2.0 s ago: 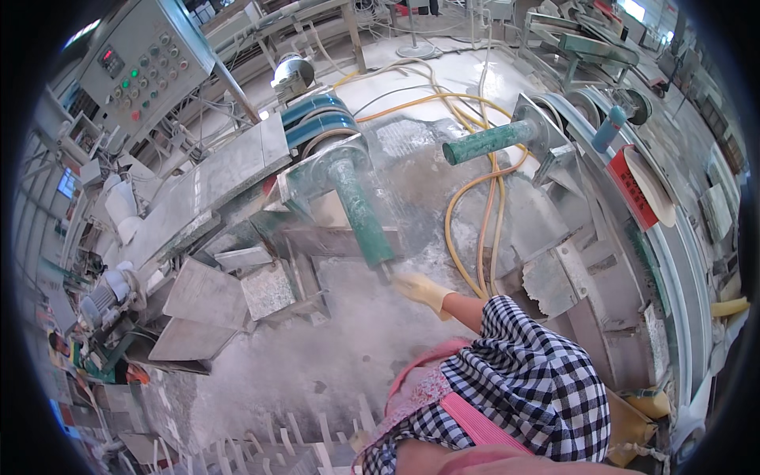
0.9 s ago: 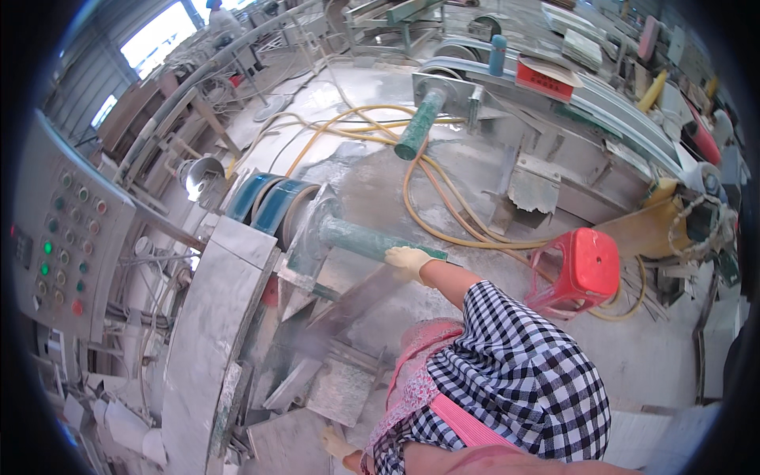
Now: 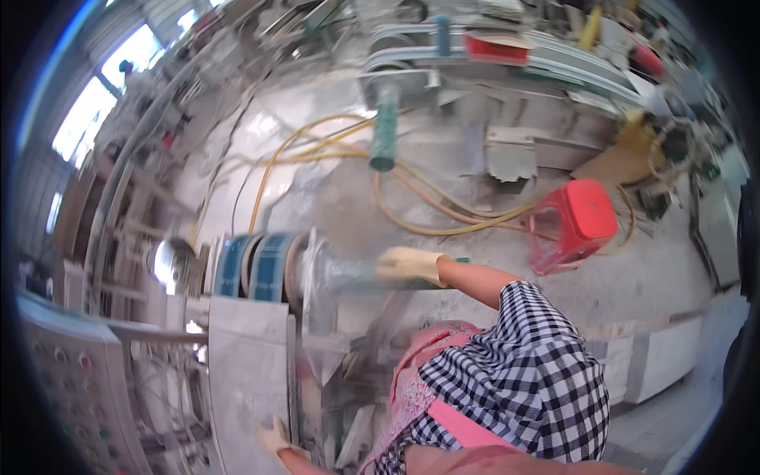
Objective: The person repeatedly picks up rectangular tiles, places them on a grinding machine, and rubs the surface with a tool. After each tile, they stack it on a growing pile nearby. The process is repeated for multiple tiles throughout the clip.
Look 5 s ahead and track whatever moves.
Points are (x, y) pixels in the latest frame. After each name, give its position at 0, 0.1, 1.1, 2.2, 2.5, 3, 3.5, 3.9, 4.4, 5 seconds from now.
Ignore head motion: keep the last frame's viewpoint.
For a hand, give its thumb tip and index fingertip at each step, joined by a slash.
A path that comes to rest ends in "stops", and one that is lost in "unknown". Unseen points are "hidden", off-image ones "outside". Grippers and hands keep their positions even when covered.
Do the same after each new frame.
stack of white marble tiles: (249, 316) (249, 316) (286, 325) (255, 333) (257, 333) (256, 343) (250, 355) (253, 353) (247, 367) (245, 372)
white marble tile: (248, 350) (248, 350) (248, 350) (248, 350) (262, 369) (250, 385) hidden hidden hidden hidden
white marble tile: hidden hidden hidden hidden hidden (211, 433) (211, 433) (211, 433) (211, 433) (232, 426)
left hand: (270, 418)/(254, 421) (275, 416)/(259, 418) (306, 428)/(281, 432) (261, 347)/(235, 355) (267, 351)/(236, 358) (235, 379)/(234, 375) (254, 368)/(235, 376) (256, 375)/(231, 381) (235, 392)/(238, 390) (258, 397)/(234, 406)
right hand: (390, 285)/(389, 279) (368, 274)/(368, 268) (277, 334)/(267, 322) (258, 340)/(258, 334) (265, 339)/(266, 335) (253, 347)/(254, 341) (256, 365)/(255, 355) (259, 362)/(255, 351) (252, 377)/(250, 364) (252, 380)/(250, 369)

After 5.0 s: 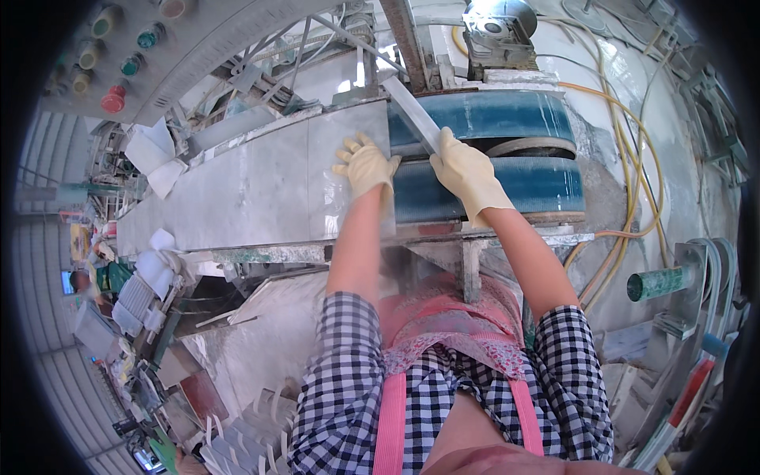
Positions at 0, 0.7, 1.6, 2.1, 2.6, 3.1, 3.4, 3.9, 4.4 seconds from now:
stack of white marble tiles: (427, 133) (436, 138) (441, 143) (442, 136) (442, 142) (445, 141) (443, 137) (448, 140) (446, 145)
white marble tile: (363, 169) (422, 173) hidden hidden hidden hidden hidden hidden hidden
white marble tile: (312, 178) (312, 178) (336, 173) (386, 171) hidden hidden hidden hidden hidden
white marble tile: (271, 188) (271, 188) (271, 188) (271, 188) (271, 188) (300, 179) (307, 186) (466, 187) hidden
left hand: (395, 161)/(356, 135) (403, 133)/(413, 135) (355, 158)/(324, 148) (364, 140)/(370, 139) (337, 154)/(321, 141) (321, 169)/(297, 155) (302, 153)/(302, 151) (416, 130)/(415, 120) (409, 124)/(426, 107)
right hand: (437, 155)/(448, 144) (428, 151)/(451, 145) (439, 155)/(461, 142) (438, 147)/(461, 141) (439, 157)/(465, 128) (446, 158)/(470, 140) (445, 152)/(469, 137) (439, 164)/(471, 134) (453, 166)/(466, 140)

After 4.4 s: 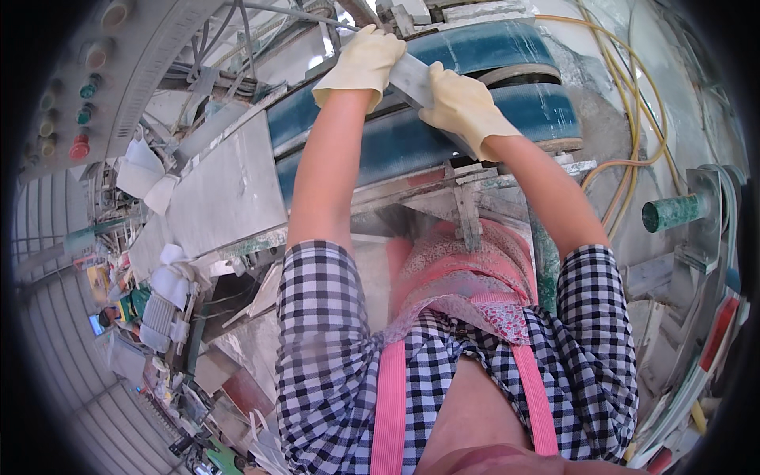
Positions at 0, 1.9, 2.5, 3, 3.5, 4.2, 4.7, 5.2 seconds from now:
stack of white marble tiles: (422, 90) (315, 412) stops
left hand: (377, 77)/(391, 55) (368, 326)/(371, 326) (379, 329)/(382, 329) (379, 324)/(382, 324) (381, 323)/(386, 322) stops
right hand: (431, 109)/(440, 80) (467, 110)/(440, 64) (470, 115)/(438, 70) (470, 114)/(443, 66) (474, 108)/(458, 61) (484, 113)/(456, 66) (484, 110)/(457, 67) (481, 103)/(454, 59)

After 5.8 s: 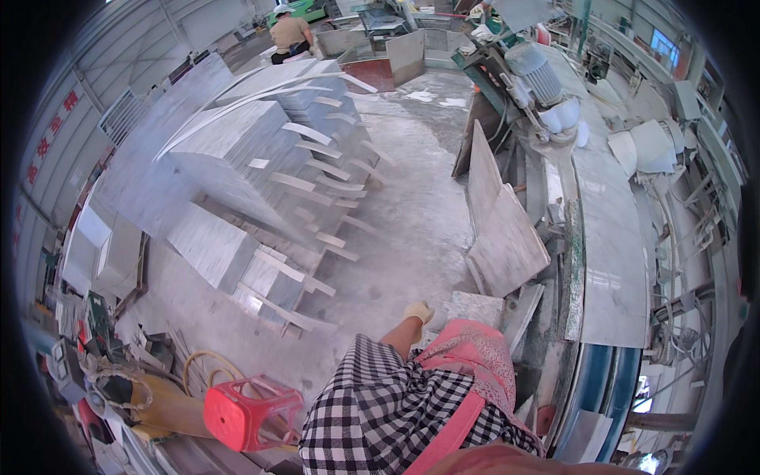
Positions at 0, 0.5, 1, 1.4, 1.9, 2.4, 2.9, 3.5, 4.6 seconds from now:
stack of white marble tiles: (587, 437) (595, 443) (642, 445) outside outside (601, 469) (585, 389) (298, 287) (247, 274)
left hand: (431, 310)/(426, 308) (468, 303)/(466, 301) (606, 373)/(610, 366) (580, 407)/(607, 395) (573, 403)/(608, 387) (568, 410)/(590, 408) (544, 405)/(552, 393) (298, 314)/(302, 301) (245, 311)/(246, 312)
right hand: (564, 473)/(595, 467) outside (562, 468)/(595, 464) outside outside outside outside (369, 282)/(373, 273) (278, 255)/(280, 249)

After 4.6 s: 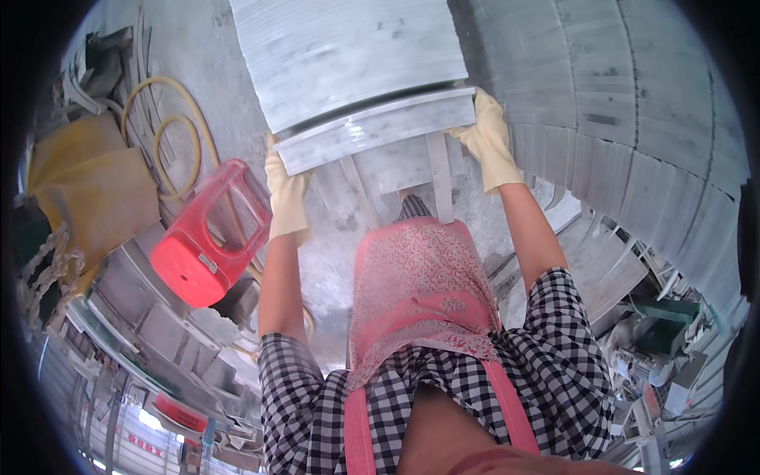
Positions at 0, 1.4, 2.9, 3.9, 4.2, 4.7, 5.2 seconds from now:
stack of white marble tiles: (375, 131) (365, 139) (342, 187) (354, 232) stops
left hand: (291, 138)/(288, 125) (275, 151)/(285, 143) (276, 154)/(277, 152) (285, 255)/(284, 240) (327, 256)/(323, 241) (417, 285)/(410, 281) (483, 273)/(479, 264)
right hand: (452, 113)/(461, 91) (460, 136)/(448, 102) (467, 104)/(469, 91) (478, 286)/(475, 272) (472, 313)/(479, 307) (460, 355)/(457, 347) (429, 363)/(423, 359)

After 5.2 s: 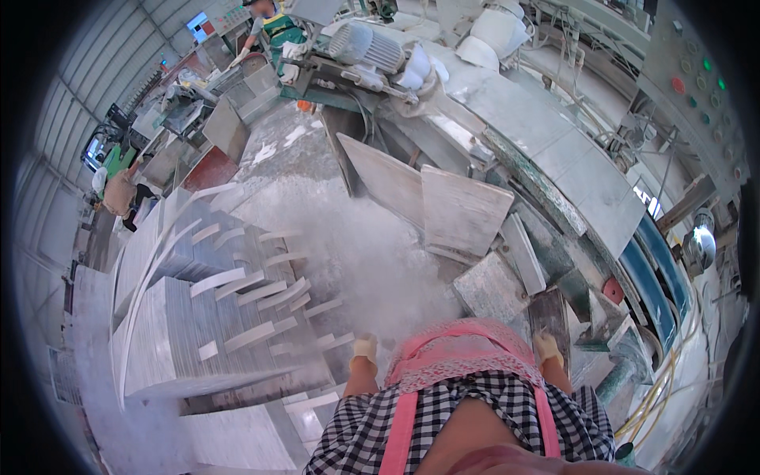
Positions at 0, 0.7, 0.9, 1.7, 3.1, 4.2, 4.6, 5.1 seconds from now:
white marble tile: (621, 223) (621, 223) (621, 223) (621, 223) (621, 223) (648, 210) (650, 216) (642, 221)
left hand: (372, 334)/(373, 334) (381, 323)/(380, 323) (380, 318)/(380, 320) (403, 339)/(400, 338) (400, 272)/(396, 273) (453, 238)/(449, 237) (563, 182)/(560, 177) (614, 223)/(613, 194)
right hand: (532, 334)/(534, 338) (527, 346)/(529, 348) (525, 369)/(532, 368) (518, 420)/(523, 414) (635, 269)/(640, 268) (635, 222)/(641, 212) (645, 229)/(643, 226) (638, 233)/(642, 227)

